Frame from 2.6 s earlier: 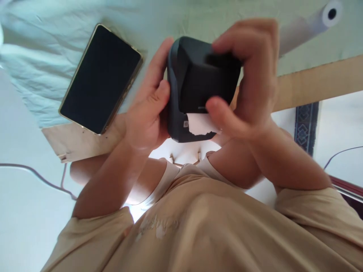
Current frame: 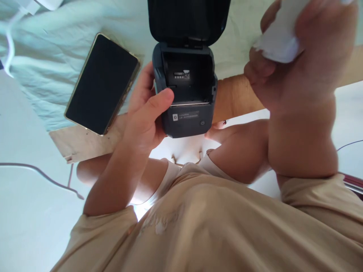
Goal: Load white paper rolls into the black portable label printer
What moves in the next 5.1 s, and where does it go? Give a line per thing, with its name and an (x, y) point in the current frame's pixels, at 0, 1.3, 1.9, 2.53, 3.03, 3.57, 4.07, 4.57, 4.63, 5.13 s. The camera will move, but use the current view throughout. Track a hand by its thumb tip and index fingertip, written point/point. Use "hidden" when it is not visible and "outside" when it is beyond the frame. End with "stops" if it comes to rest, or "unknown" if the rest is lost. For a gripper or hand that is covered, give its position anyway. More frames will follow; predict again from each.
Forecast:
thick white paper roll with narrow core: (295, 23) (295, 23) (293, 16) (305, 52) (202, 106) (205, 79) (191, 84) (189, 97) (190, 97) (193, 98)
left hand: (173, 85)/(167, 62) (179, 91)/(168, 60) (178, 92)/(168, 60) (181, 92)/(167, 62) (169, 109)/(174, 61) (181, 104)/(174, 61) (184, 103)/(172, 61) (184, 113)/(173, 65) (186, 121)/(173, 65) (184, 113)/(171, 62)

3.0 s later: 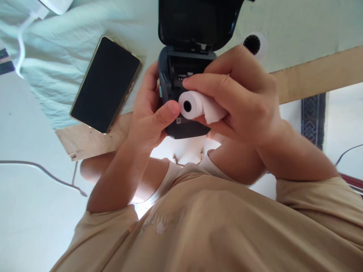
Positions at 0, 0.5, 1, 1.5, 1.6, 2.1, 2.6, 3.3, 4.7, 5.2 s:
black portable label printer: (188, 72) (189, 76) (189, 75) (189, 75) (189, 76) (189, 77) (195, 77) (193, 91) (178, 84) (182, 76)
thick white paper roll with narrow core: (202, 107) (204, 80) (191, 85) (189, 98) (190, 98) (193, 99) (195, 105) (195, 128) (177, 119) (182, 105)
left hand: (169, 109)/(175, 62) (181, 104)/(175, 62) (184, 104)/(173, 63) (184, 113)/(174, 66) (186, 121)/(174, 66) (184, 113)/(172, 63) (180, 137)/(171, 61) (178, 122)/(172, 59) (133, 54)/(162, 61) unknown
right hand: (188, 107)/(178, 84) (193, 92)/(205, 78) (201, 82)/(194, 87) (187, 127)/(194, 121) (192, 123)/(198, 114) unknown

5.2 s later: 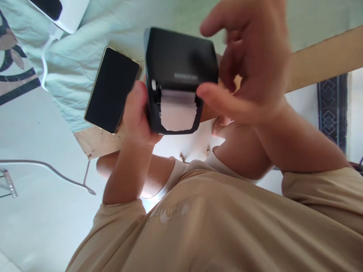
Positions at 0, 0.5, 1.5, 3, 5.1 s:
black portable label printer: (175, 75) (179, 67) (179, 69) (178, 70) (171, 81)
thick white paper roll with narrow core: (178, 102) (182, 88) outside (272, 10) (272, 10)
right hand: (198, 83)/(191, 47) (200, 70)/(190, 62) outside unknown

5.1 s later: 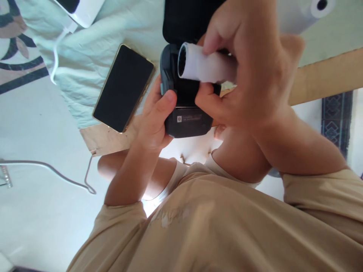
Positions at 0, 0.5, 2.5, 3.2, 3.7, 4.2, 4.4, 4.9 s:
black portable label printer: (188, 83) (187, 78) (186, 72) (183, 84) (186, 90) stops
thin white paper roll with wide black core: hidden (188, 77) (185, 93) (195, 116) (200, 130) (197, 129) stops
left hand: (165, 86)/(182, 77) (166, 85)/(184, 73) (175, 111)/(158, 60) (186, 110)/(157, 49) unknown

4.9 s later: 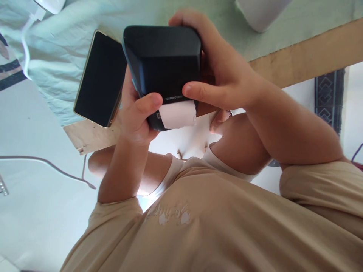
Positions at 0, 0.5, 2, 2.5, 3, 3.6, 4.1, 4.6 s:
black portable label printer: (165, 76) (168, 76) (175, 65) (172, 63) (170, 60) (171, 60) stops
thin white paper roll with wide black core: (178, 114) (176, 111) hidden (198, 78) (263, 16) (223, 48) (227, 49) (227, 49)
thick white paper roll with narrow core: (262, 12) (262, 12) (262, 12) (262, 12) (262, 12) (262, 12) outside outside
left hand: (149, 102)/(143, 48) (110, 62)/(154, 60) (150, 76)/(166, 62) unknown
right hand: (182, 93)/(161, 25) (182, 76)/(167, 30) unknown

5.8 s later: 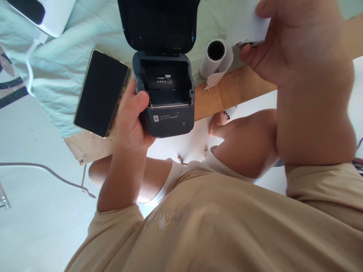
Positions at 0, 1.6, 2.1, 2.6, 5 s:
thick white paper roll with narrow core: (250, 21) (170, 72) (167, 78) (165, 82) (172, 102)
left hand: (145, 89)/(156, 80) (146, 89)/(154, 76) (146, 89)/(152, 76) (145, 90)/(152, 77) (167, 135)/(138, 58)
right hand: (258, 18)/outside (188, 90)/(146, 61) unknown

